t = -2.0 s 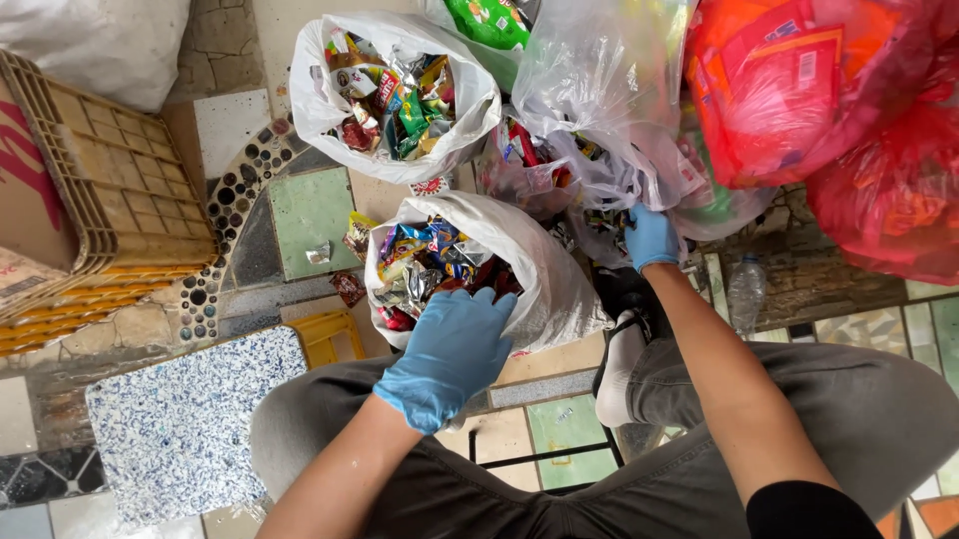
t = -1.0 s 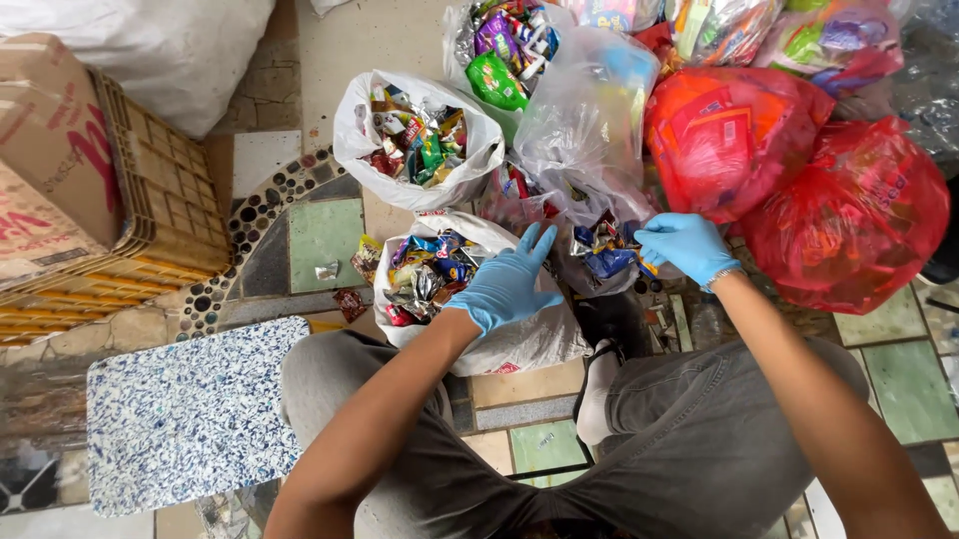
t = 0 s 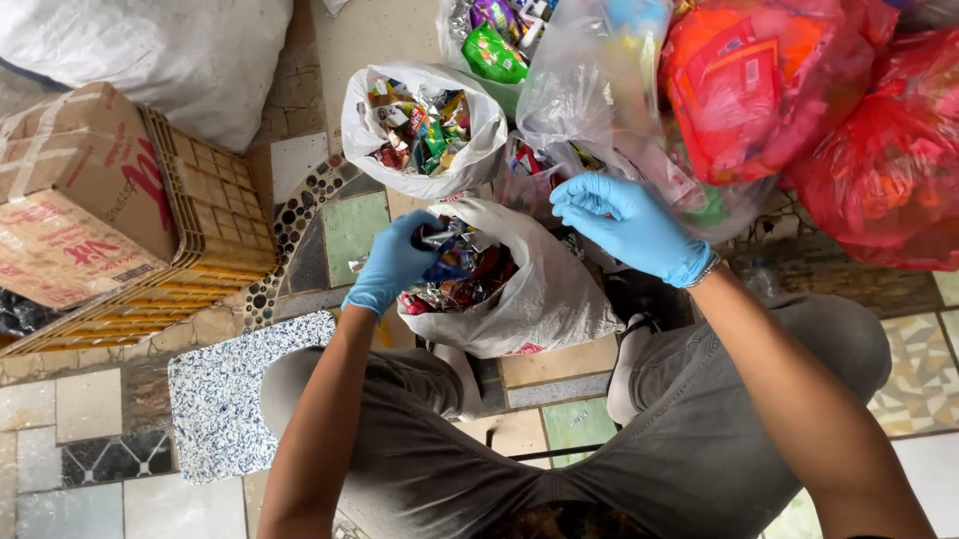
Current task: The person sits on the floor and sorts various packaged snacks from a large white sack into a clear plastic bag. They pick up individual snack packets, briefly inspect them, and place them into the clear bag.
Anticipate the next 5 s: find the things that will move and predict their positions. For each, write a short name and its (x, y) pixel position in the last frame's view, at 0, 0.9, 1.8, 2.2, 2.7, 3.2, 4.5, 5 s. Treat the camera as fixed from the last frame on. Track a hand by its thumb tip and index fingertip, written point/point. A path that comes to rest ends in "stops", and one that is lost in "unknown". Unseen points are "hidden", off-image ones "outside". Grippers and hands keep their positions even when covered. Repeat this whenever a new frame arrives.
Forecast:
left hand: (445, 250)/(448, 225) (519, 286)/(516, 280) (481, 286)/(489, 267) (495, 290)/(503, 264) (491, 294)/(498, 266) (499, 286)/(511, 262) (458, 249)/(453, 246) (463, 240)/(451, 241)
right hand: (561, 210)/(554, 202) (644, 176)/(634, 177) (647, 190)/(646, 192) (627, 241)/(629, 247) (617, 239)/(620, 243) (611, 239)/(614, 242) (595, 177)/(579, 182) (621, 180)/(612, 185)

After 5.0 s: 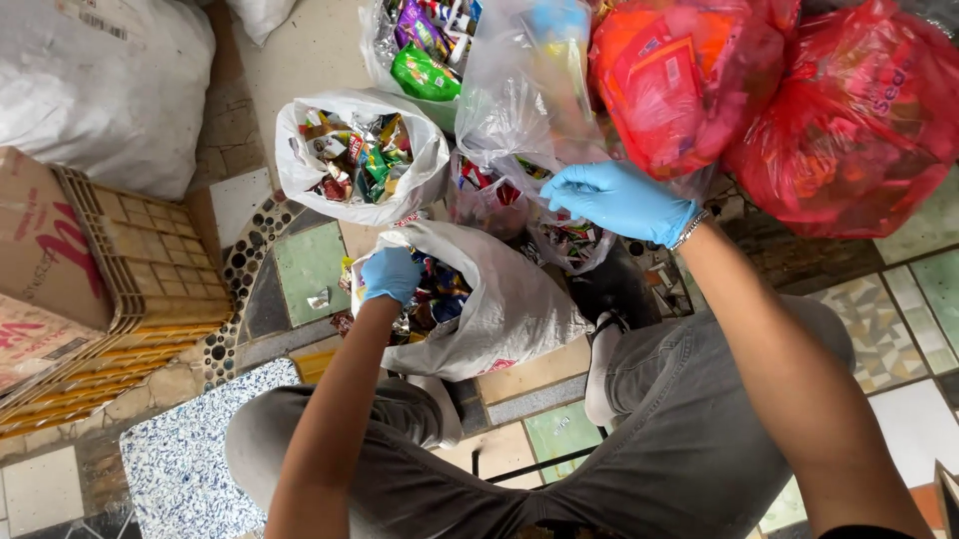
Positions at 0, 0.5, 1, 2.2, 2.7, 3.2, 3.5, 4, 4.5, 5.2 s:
small dark silvery wrapper: hidden hidden (580, 231) (505, 248) hidden hidden hidden hidden hidden hidden
left hand: (416, 262)/(404, 265) (465, 315)/(470, 293) (453, 338)/(461, 298) (493, 275)/(480, 229) (413, 260)/(413, 255) (414, 263)/(407, 267) (411, 267)/(409, 279) (449, 284)/(441, 272) (458, 305)/(448, 287) (457, 300)/(450, 286)
right hand: (554, 193)/(547, 197) (569, 230)/(565, 232) (580, 243)/(597, 240) (518, 241)/(520, 242) (505, 228)/(500, 238) (536, 201)/(530, 208) (548, 194)/(542, 199) (561, 192)/(560, 197) (589, 246)/(595, 254) (582, 233)/(588, 234)

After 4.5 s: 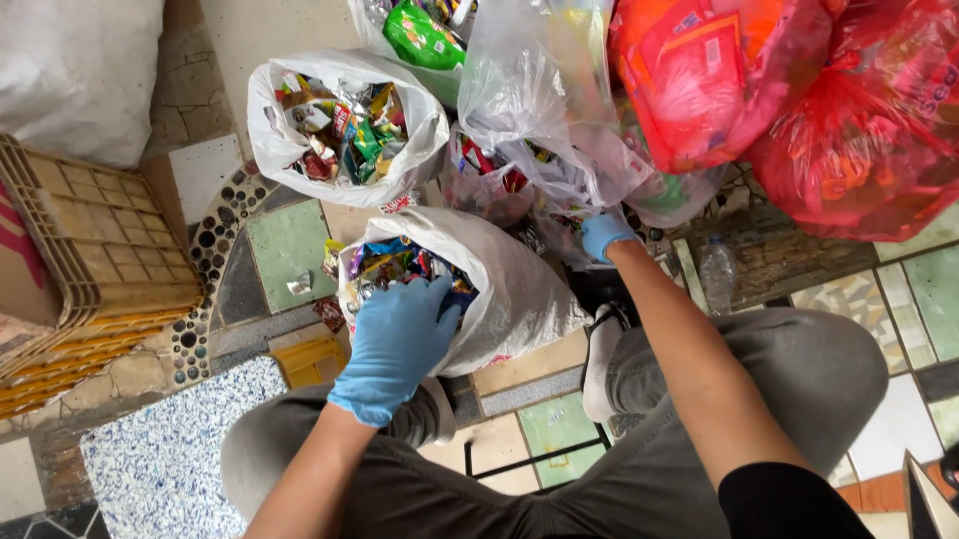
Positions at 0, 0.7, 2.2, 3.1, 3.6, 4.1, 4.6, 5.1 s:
lime green snack packet: hidden (578, 223) (507, 218) hidden hidden hidden hidden hidden
left hand: (458, 311)/(447, 290) (458, 307)/(450, 291) (494, 247)/(482, 210) (387, 264)/(383, 264) (380, 262)/(378, 265) (422, 277)/(418, 256) (420, 287)/(413, 269) (425, 294)/(418, 274)
right hand: (588, 236)/(594, 244) (580, 220)/(587, 221) (535, 210)/(520, 178) (569, 161)/(563, 151) (578, 165)/(570, 159) (582, 178)/(578, 178) (589, 213)/(596, 220) (566, 226)/(570, 228)

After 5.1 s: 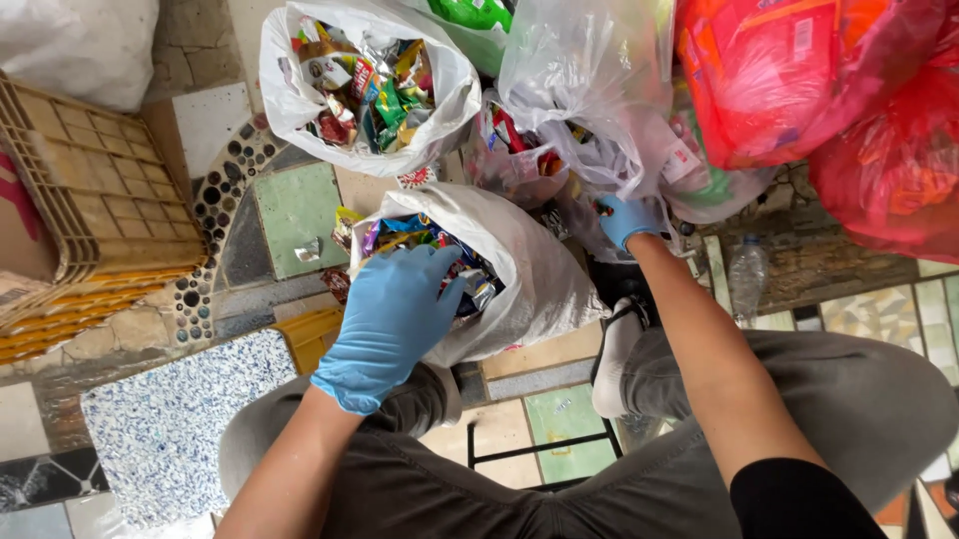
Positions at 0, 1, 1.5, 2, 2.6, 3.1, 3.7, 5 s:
white and yellow wrapper: hidden (609, 203) (566, 229) hidden hidden hidden hidden hidden
left hand: (460, 284)/(453, 261) (468, 273)/(460, 258) (543, 265)/(536, 196) (432, 211)/(427, 205) (417, 242)/(413, 245) (424, 232)/(425, 222) (478, 307)/(469, 285) (483, 298)/(486, 270)
right hand: (603, 211)/(606, 213) (621, 205)/(615, 198) (576, 224)/(558, 198) (609, 183)/(587, 182) (630, 172)/(612, 180) (620, 178)/(609, 175) (607, 212)/(609, 211) (606, 205)/(614, 201)

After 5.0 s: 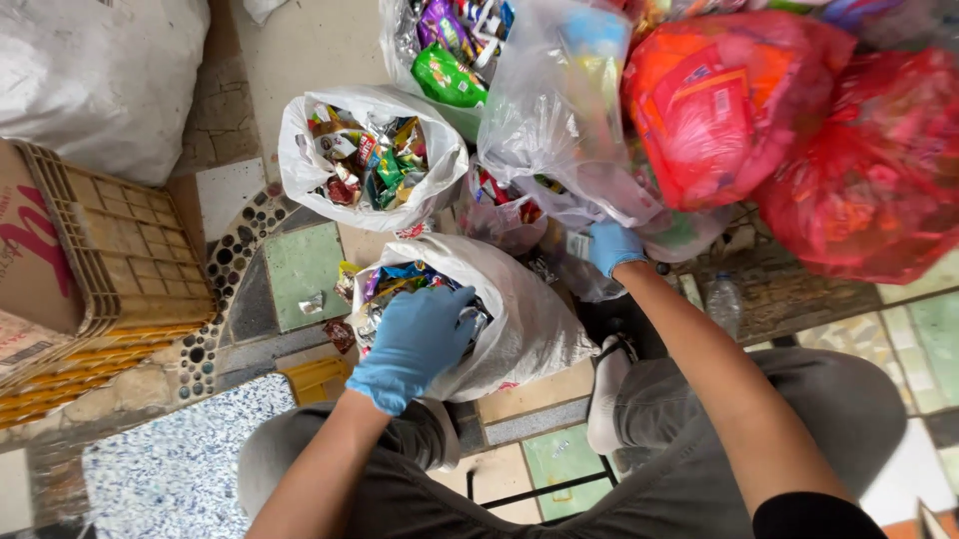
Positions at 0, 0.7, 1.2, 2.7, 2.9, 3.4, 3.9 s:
white and green sachet: (580, 246) (526, 241) (450, 255) hidden (420, 292) stops
left hand: (471, 320)/(473, 296) (525, 282)/(518, 260) (448, 271)/(440, 262) (435, 314)/(424, 309) (462, 351)/(460, 329) (471, 372)/(473, 335) (471, 371)/(470, 333)
right hand: (584, 246)/(591, 243) (550, 238)/(547, 233) (542, 252)/(537, 255) (594, 249)/(594, 259) (598, 265)/(601, 274) (573, 252)/(576, 255) (562, 251)/(561, 254)

